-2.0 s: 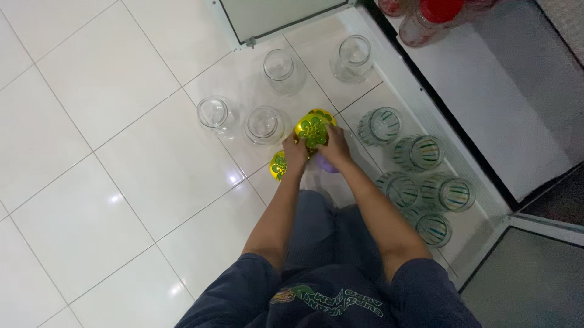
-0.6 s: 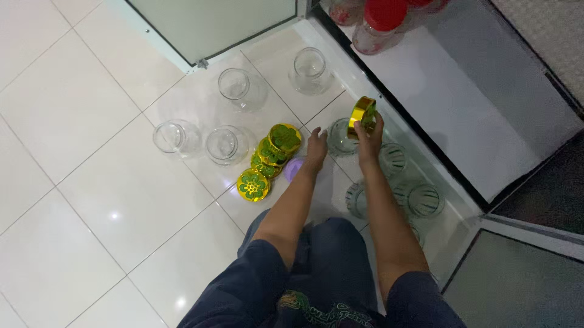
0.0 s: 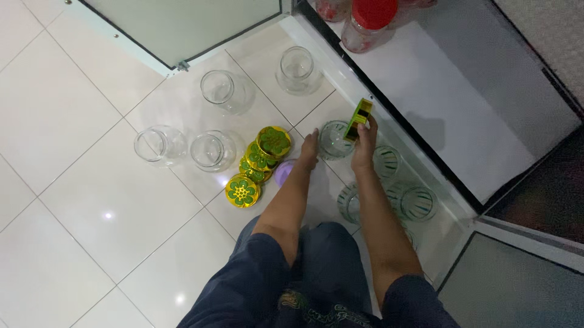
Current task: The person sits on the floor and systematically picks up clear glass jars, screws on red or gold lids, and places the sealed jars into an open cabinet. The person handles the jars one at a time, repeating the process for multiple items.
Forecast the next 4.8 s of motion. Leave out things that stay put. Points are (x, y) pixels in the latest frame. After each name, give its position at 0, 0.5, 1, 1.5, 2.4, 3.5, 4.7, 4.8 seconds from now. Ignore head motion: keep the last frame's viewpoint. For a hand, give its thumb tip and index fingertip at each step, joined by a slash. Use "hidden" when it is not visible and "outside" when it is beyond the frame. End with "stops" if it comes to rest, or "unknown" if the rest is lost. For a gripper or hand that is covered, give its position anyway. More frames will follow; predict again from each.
gold lid with green flower: (359, 120) (355, 122) (359, 124) (364, 147) (367, 220) (330, 266) (312, 264) (311, 252)
green-striped glass jar: (335, 140) (334, 142) (334, 147) (332, 170) (324, 191) (313, 226) (308, 217) (308, 215)
left hand: (316, 130)/(316, 133) (315, 130)/(314, 133) (312, 133)/(309, 129) (306, 145)/(312, 139) (278, 184)/(308, 168) (272, 214)/(306, 182) (261, 202)/(298, 169) (260, 200)/(296, 167)
right hand: (360, 125)/(368, 114) (356, 128)/(366, 114) (362, 134)/(373, 110) (371, 165)/(378, 126) (384, 254)/(378, 189) (331, 306)/(330, 233) (341, 304)/(367, 251) (348, 294)/(369, 245)

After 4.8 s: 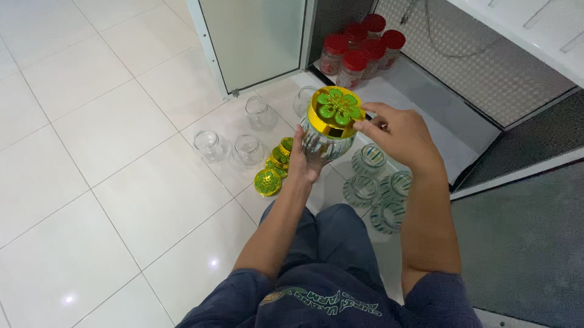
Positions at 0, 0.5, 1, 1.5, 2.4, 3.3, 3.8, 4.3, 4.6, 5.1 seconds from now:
gold lid with green flower: (337, 111) (338, 110) (340, 112) (343, 116) (365, 116) (405, 113) (374, 112) (363, 116) stops
green-striped glass jar: (327, 138) (327, 139) (329, 139) (330, 143) (347, 143) (377, 137) (364, 137) (351, 141) stops
left hand: (297, 128)/(316, 123) (298, 129)/(314, 125) (298, 129)/(315, 125) (301, 131)/(321, 126) (320, 130)/(334, 127) (353, 127)/(368, 125) (339, 124)/(355, 120) (325, 126)/(339, 124) (319, 127)/(334, 123) (320, 123)/(337, 120)
right hand: (359, 128)/(366, 106) (363, 102)/(367, 82) (351, 137)/(370, 89) (342, 149)/(367, 90) (373, 143)/(395, 85) (403, 141)/(440, 87) (406, 139)/(429, 106) (409, 117)/(410, 97) (394, 121)/(403, 101) (383, 127)/(399, 105)

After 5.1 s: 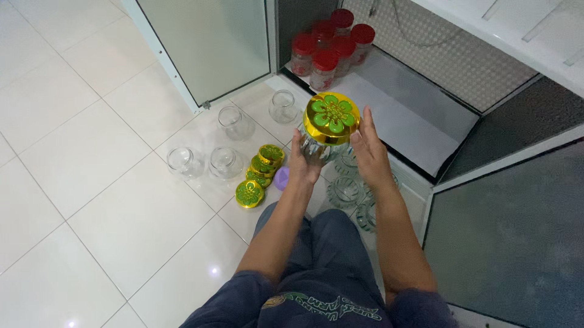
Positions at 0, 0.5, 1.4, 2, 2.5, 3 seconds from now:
gold lid with green flower: (331, 118) (334, 118) (352, 110) (373, 94) (387, 82) (393, 70)
green-striped glass jar: (323, 144) (327, 144) (342, 125) (360, 105) (373, 91) (380, 81)
left hand: (294, 131)/(312, 126) (298, 135)/(315, 130) (321, 120)/(328, 124) (345, 105)/(337, 109) (363, 97)/(355, 96) (369, 92)/(360, 89)
right hand: (353, 132)/(368, 108) (329, 151)/(366, 111) (342, 133)/(360, 115) (360, 111)/(376, 101) (373, 99)/(392, 92) (375, 86)/(403, 78)

